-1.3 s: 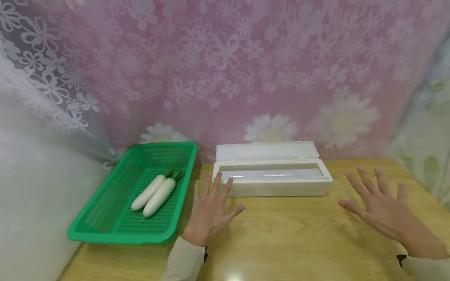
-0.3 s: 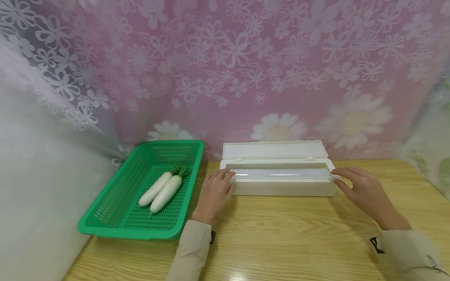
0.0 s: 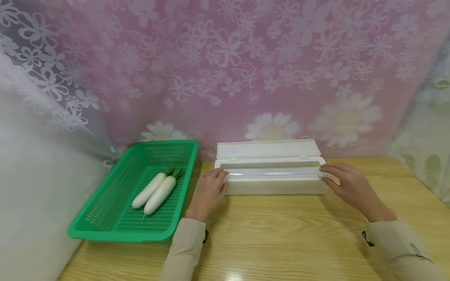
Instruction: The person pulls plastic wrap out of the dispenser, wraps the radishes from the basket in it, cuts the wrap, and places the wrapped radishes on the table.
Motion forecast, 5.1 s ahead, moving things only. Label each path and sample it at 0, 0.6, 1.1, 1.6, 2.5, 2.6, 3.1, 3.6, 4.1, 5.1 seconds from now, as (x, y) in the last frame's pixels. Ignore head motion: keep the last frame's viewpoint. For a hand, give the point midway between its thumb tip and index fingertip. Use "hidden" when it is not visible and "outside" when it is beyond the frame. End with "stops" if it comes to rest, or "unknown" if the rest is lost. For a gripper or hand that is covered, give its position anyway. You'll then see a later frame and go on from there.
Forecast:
clear plastic wrap sheet: (273, 173) (273, 173) (272, 174) (271, 173) (271, 170) (271, 169) (271, 167) (273, 166) (275, 163) (274, 155)
left hand: (233, 178) (234, 178) (233, 177) (232, 174) (232, 165) (233, 165) (233, 161) (232, 155) (231, 148) (228, 134)
right hand: (325, 174) (322, 175) (320, 173) (320, 168) (319, 163) (318, 162) (321, 158) (326, 152) (329, 147) (335, 128)

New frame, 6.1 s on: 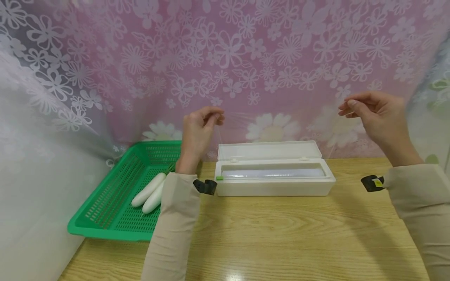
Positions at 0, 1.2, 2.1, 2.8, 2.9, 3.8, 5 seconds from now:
clear plastic wrap sheet: (277, 143) (289, 180) (283, 226) (282, 229) (281, 229) (276, 226) (275, 226)
left hand: (226, 113) (226, 191) (233, 279) (236, 280) (237, 277) (224, 244) (179, 185)
right hand: (347, 102) (393, 178) (357, 280) (346, 279) (345, 274) (333, 250) (333, 246)

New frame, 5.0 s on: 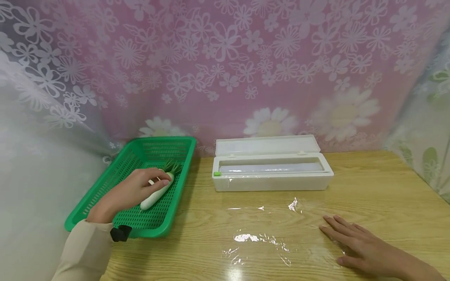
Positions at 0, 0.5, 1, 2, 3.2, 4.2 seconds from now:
white radish with green top: (157, 192) (157, 192) (157, 192) (157, 192) (160, 194) (163, 182)
left hand: (176, 182) (173, 174) (172, 172) (170, 179) (173, 185) (175, 171)

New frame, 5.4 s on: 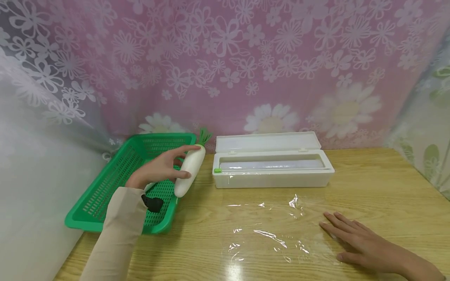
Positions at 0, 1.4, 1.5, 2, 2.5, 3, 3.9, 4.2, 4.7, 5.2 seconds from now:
white radish with green top: (190, 170) (241, 189) (243, 191) (254, 200) (263, 215) (271, 224) (276, 233) stops
left hand: (201, 161) (252, 187) (254, 189) (264, 200) (276, 215) (285, 226) (290, 237) (291, 238) (292, 235) (291, 232)

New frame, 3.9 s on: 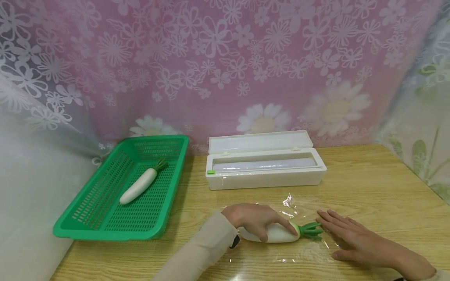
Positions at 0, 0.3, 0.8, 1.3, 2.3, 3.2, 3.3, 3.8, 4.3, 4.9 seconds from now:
left hand: (284, 236) (285, 237) (286, 234) (285, 231) (265, 225) (227, 262) (227, 264) (228, 256) (229, 237) (227, 228)
right hand: (326, 234) (326, 235) (327, 234) (329, 232) (340, 237) (343, 263) (344, 263) (342, 253) (340, 237) (337, 224)

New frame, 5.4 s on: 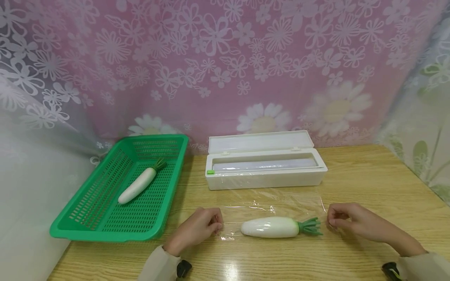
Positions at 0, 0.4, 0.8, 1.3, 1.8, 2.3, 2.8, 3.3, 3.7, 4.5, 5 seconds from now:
white radish with green top: (271, 227) (271, 227) (271, 227) (271, 227) (271, 227) (270, 224) (269, 224) (268, 221) (269, 219) (268, 215) (267, 210)
clear plastic wrap sheet: (271, 211) (271, 210) (271, 210) (270, 210) (270, 209) (270, 208) (270, 208) (269, 206) (269, 204) (268, 202) (268, 199)
left hand: (227, 225) (227, 228) (227, 228) (227, 225) (234, 220) (244, 228) (241, 225) (239, 221) (241, 221) (240, 217) (239, 213)
right hand: (335, 222) (330, 223) (329, 224) (332, 224) (337, 217) (315, 227) (312, 227) (313, 221) (310, 221) (312, 217) (310, 211)

